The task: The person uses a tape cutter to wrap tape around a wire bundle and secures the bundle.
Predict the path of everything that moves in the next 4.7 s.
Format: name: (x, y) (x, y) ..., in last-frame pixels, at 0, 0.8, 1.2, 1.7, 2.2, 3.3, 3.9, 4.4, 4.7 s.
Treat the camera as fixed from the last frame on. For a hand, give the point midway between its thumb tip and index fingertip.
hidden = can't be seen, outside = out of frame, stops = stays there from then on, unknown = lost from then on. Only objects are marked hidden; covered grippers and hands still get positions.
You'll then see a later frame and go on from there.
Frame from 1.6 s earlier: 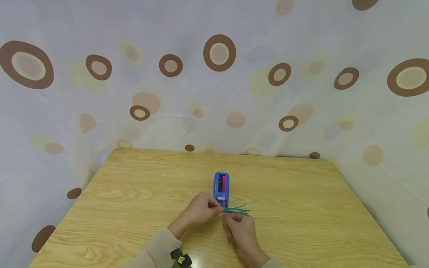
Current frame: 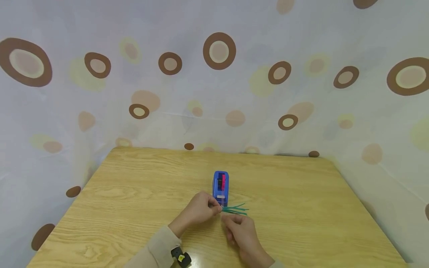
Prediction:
right hand: (226, 215) (225, 213) (229, 200) (234, 189) (233, 187) (228, 204) stops

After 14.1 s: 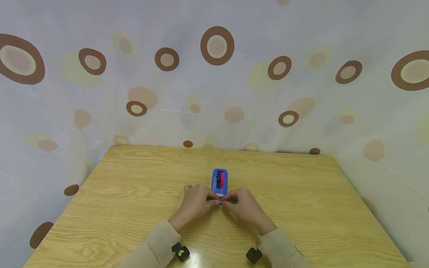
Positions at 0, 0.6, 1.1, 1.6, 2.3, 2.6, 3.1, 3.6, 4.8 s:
left hand: (225, 198) (225, 199) (224, 199) (224, 199) (224, 198) (224, 197) (224, 197) (224, 197) (222, 189)

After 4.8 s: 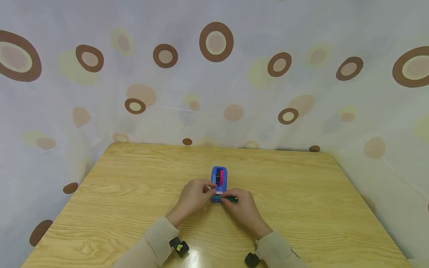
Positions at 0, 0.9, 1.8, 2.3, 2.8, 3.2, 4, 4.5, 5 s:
green wire bundle: (220, 197) (220, 197) (220, 198) (220, 196) (221, 193) (221, 190) stops
right hand: (226, 196) (225, 196) (226, 196) (225, 194) (226, 193) (227, 190) (228, 187) stops

